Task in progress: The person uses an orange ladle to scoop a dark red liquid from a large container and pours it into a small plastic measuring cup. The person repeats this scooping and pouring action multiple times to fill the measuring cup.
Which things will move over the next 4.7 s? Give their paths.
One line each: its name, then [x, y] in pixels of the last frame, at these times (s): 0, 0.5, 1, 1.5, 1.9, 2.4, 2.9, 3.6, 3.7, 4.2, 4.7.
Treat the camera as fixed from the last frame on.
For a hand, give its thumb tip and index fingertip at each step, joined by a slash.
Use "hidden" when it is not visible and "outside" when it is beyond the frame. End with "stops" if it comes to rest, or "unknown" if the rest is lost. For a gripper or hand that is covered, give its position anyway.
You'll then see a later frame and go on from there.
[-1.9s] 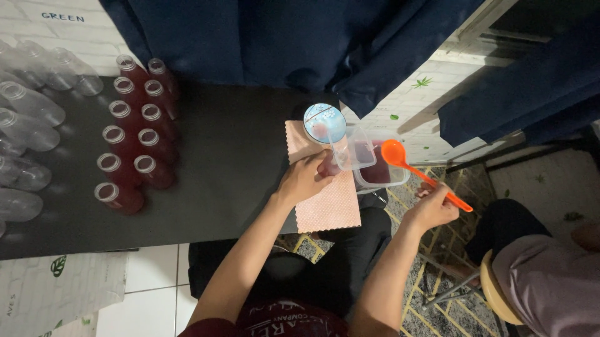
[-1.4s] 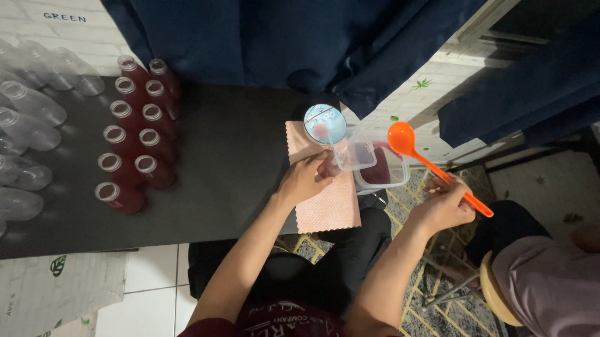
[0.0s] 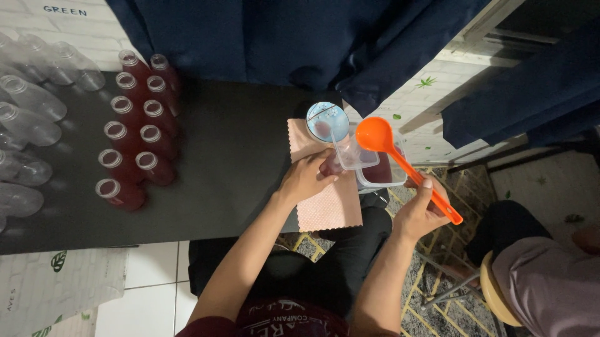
orange plastic ladle: [406, 167] [406, 168] [435, 166] [388, 155] [384, 156] [383, 157] [382, 155] [387, 156] [390, 156] [393, 156] [398, 163]
right hand: [427, 179]/[422, 174] [424, 183]/[421, 177] [455, 176]/[448, 175] [394, 158]/[399, 162] [370, 155]/[374, 163] [375, 154]/[377, 160] [371, 158]/[380, 166] [397, 156]/[395, 158] [401, 157]/[399, 160] [403, 158]/[398, 159] [410, 169]/[404, 170]

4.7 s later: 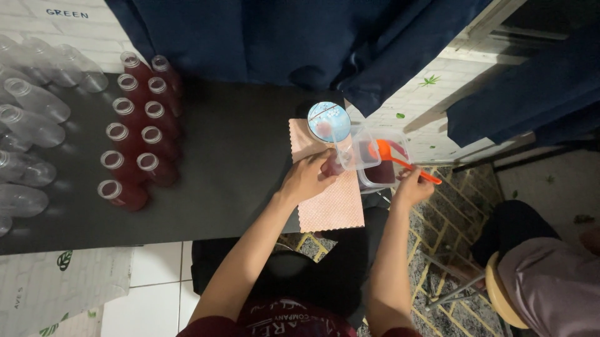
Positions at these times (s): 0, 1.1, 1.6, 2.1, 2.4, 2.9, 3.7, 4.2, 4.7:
orange plastic ladle: [402, 163] [426, 174] [444, 166] [419, 165] [408, 167] [404, 169] [424, 164] [405, 160] [395, 160]
right hand: [414, 169]/[408, 170] [444, 184]/[441, 185] [462, 175]/[458, 175] [440, 173]/[434, 172] [431, 177]/[426, 175] [427, 184]/[422, 178] [446, 177]/[440, 176] [416, 161]/[414, 163] [377, 156]/[379, 155]

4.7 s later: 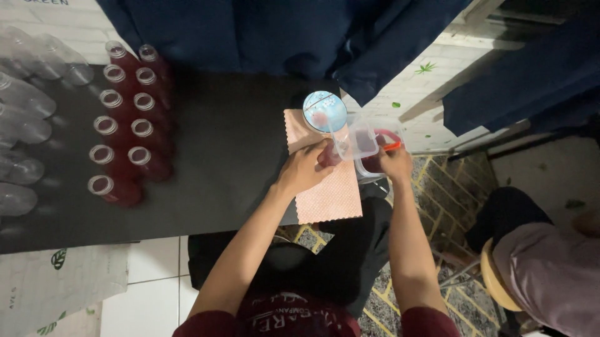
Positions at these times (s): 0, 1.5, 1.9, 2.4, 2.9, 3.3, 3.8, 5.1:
orange plastic ladle: [390, 147] [382, 151] [389, 149] [389, 149] [392, 158] [405, 158] [424, 152] [401, 158]
right hand: [372, 144]/[374, 143] [372, 151]/[375, 154] [384, 150]/[385, 154] [395, 149]/[394, 153] [402, 163]/[397, 165] [417, 163]/[412, 165] [441, 160]/[437, 160] [423, 165]/[419, 163]

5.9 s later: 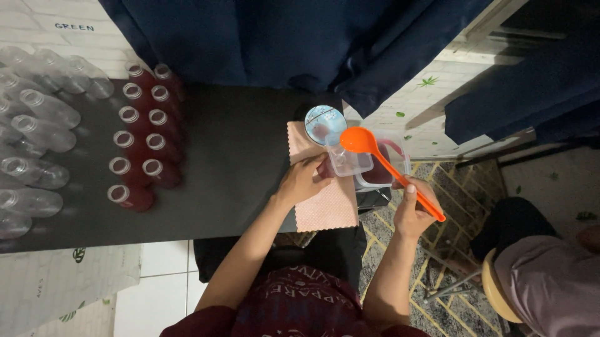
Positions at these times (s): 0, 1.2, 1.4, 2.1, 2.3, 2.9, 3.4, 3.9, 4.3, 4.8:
orange plastic ladle: [391, 169] [385, 153] [383, 155] [384, 159] [384, 158] [387, 156] [394, 158] [407, 171] [420, 172] [435, 171]
right hand: [410, 183]/[408, 178] [385, 153]/[386, 152] [374, 158]/[376, 162] [371, 157]/[374, 159] [373, 162]/[375, 166] [388, 159]/[388, 160] [406, 164]/[399, 164] [420, 180]/[414, 179] [433, 181]/[430, 182] [452, 179]/[447, 181]

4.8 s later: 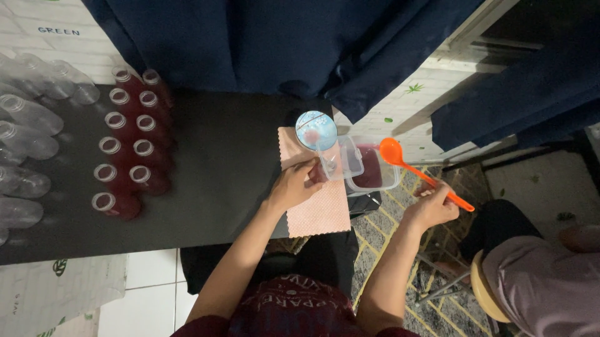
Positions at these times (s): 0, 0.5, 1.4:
orange plastic ladle: [422, 175] [421, 174] [395, 172]
right hand: [438, 183]/[434, 184] [442, 183]/[437, 183] [417, 182]/[414, 179]

